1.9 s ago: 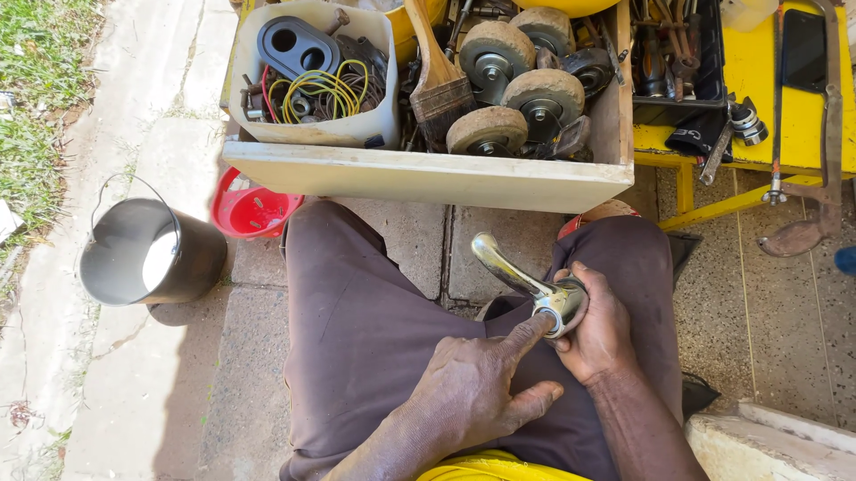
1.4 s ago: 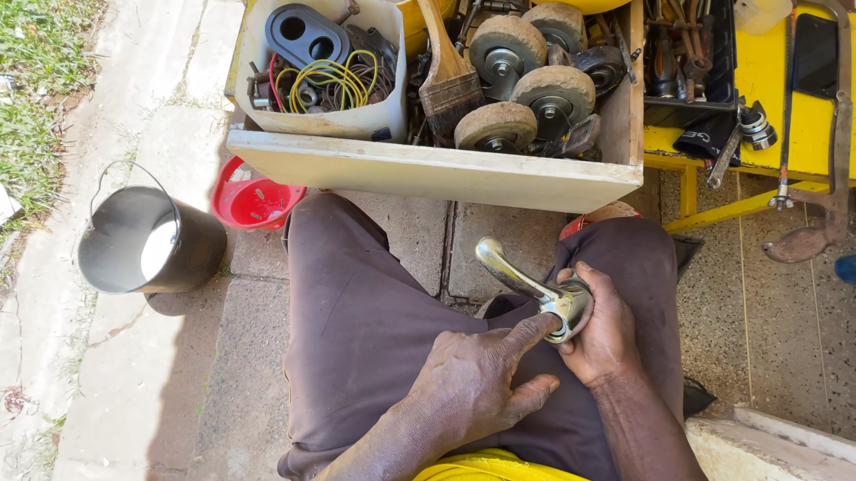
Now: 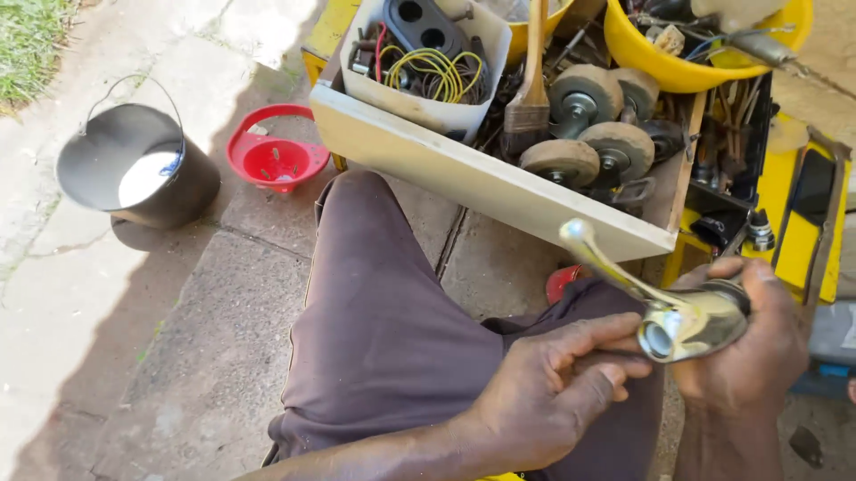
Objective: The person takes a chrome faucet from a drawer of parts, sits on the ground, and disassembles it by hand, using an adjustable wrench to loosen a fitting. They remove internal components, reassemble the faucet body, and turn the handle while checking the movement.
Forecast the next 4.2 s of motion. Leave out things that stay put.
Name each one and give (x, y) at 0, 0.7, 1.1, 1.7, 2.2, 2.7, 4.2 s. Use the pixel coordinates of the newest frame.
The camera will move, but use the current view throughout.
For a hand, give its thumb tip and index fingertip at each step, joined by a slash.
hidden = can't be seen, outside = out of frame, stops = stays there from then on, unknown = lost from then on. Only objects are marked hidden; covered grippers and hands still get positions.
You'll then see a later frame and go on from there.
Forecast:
chrome faucet with lever handle: (689, 321) (739, 306) (746, 311) (726, 320) (719, 320) (739, 314) (585, 362)
left hand: (619, 370)/(643, 320) (664, 402)/(703, 329) (667, 409)/(716, 350) (653, 424)/(693, 355) (649, 397)/(691, 352) (678, 355)/(678, 347) (579, 315)/(569, 377)
right hand: (765, 272)/(717, 268) (837, 247)/(780, 248) (844, 254)/(789, 252) (812, 258)/(760, 264) (801, 260)/(752, 266) (783, 242)/(753, 256) (661, 373)/(646, 375)

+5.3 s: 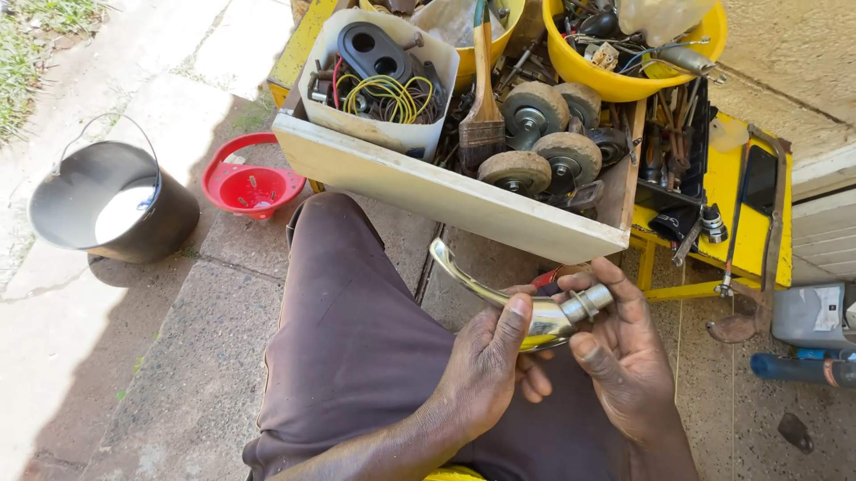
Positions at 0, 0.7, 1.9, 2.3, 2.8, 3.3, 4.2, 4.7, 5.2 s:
chrome faucet with lever handle: (540, 321) (609, 281) (462, 358) (474, 364) (482, 361) (468, 354) (442, 324) (455, 341) (464, 345)
left hand: (524, 295)/(563, 314) (608, 307)/(601, 296) (526, 396)/(532, 339) (531, 405)/(544, 349) (538, 384)/(539, 335) (521, 367)/(504, 315) (496, 327)/(479, 304) (505, 332)/(483, 302) (513, 346)/(495, 304)
right hand: (581, 339)/(595, 267) (609, 246)/(587, 260) (505, 325)/(480, 361) (520, 329)/(489, 349) (499, 316)/(484, 331) (496, 322)/(473, 337) (483, 321)/(472, 349) (489, 319)/(466, 320) (496, 316)/(471, 313)

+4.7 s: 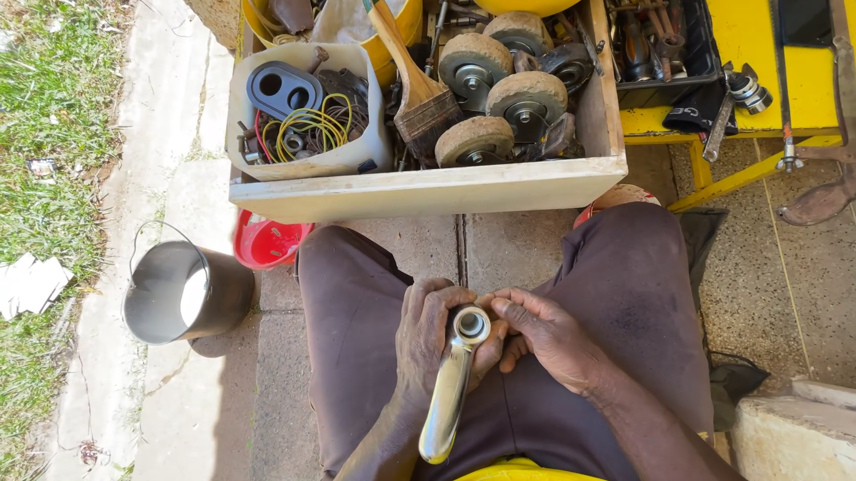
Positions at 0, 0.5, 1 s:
left hand: (502, 322)/(467, 300) (515, 333)/(481, 297) (504, 325)/(474, 298)
right hand: (497, 304)/(479, 310) (499, 301)/(477, 304) (497, 326)/(488, 296)

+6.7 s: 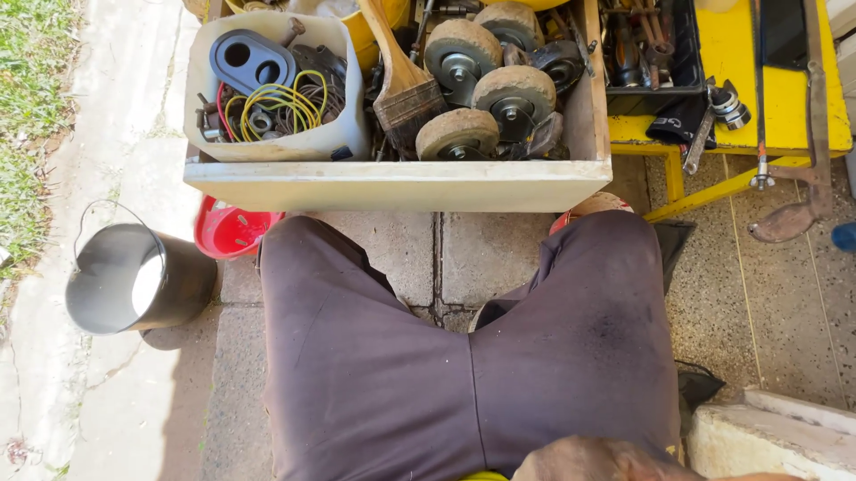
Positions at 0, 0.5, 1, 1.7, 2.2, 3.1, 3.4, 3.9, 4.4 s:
chrome faucet with lever handle: hidden hidden (469, 364) (447, 317) (459, 323) (456, 328) (466, 347) (573, 302) (535, 336)

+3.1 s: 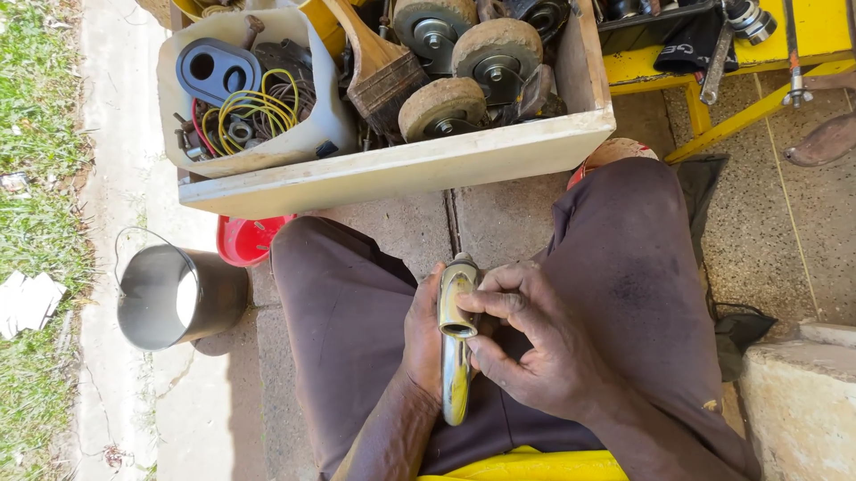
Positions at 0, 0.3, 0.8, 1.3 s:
chrome faucet with lever handle: (457, 310) (468, 328) (574, 267) (539, 308)
left hand: (442, 266)/(465, 290) (455, 265)/(495, 297) (420, 258)/(506, 291) (359, 268)/(464, 245)
right hand: (473, 341)/(463, 298) (473, 356)/(460, 291) (591, 270)/(570, 244) (527, 324)/(544, 265)

